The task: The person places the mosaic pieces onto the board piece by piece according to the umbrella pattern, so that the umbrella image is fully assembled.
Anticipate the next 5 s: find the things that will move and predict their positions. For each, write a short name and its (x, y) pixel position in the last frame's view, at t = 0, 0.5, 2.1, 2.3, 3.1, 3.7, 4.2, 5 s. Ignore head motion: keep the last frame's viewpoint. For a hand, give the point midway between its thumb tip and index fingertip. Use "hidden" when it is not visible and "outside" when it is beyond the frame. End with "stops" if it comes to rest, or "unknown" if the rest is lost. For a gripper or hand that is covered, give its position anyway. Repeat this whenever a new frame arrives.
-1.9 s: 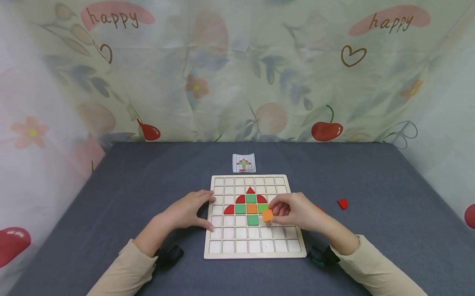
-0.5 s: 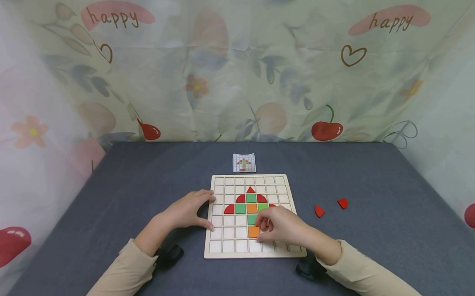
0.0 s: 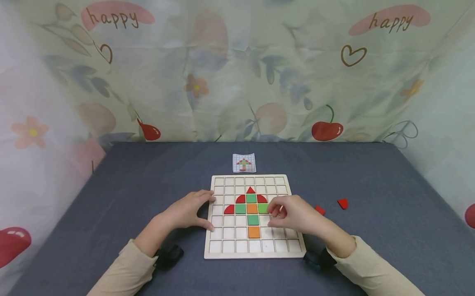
red quarter-circle tile: (321, 210) (321, 210) (311, 200) (306, 199) (288, 205) (276, 213) (267, 225) (259, 242)
right hand: (268, 218) (301, 203) (306, 201) (301, 200) (287, 205) (273, 212) (265, 223) (256, 239)

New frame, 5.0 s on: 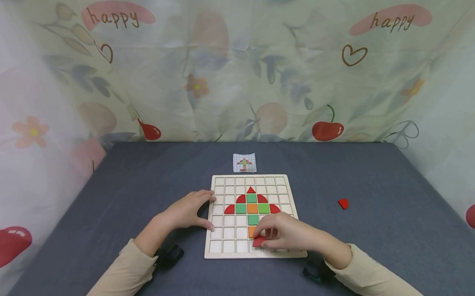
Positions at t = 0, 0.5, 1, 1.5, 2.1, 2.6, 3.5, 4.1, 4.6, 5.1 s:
red quarter-circle tile: (344, 203) (344, 203) (344, 203) (344, 203) (344, 203) (344, 203) (343, 201) (337, 194) (324, 193) (308, 197)
right hand: (257, 239) (253, 242) (253, 242) (253, 243) (272, 215) (313, 188) (334, 200) (330, 194) (318, 192) (302, 196)

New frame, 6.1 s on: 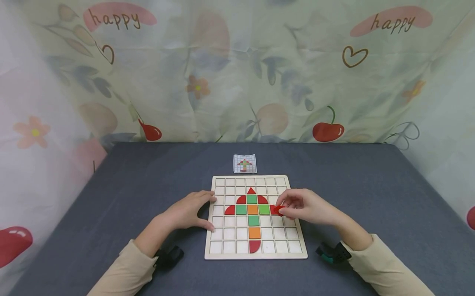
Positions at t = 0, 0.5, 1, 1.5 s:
red quarter-circle tile: (279, 210) (267, 217) (260, 227) hidden
right hand: (277, 208) (268, 211) (257, 220) unknown

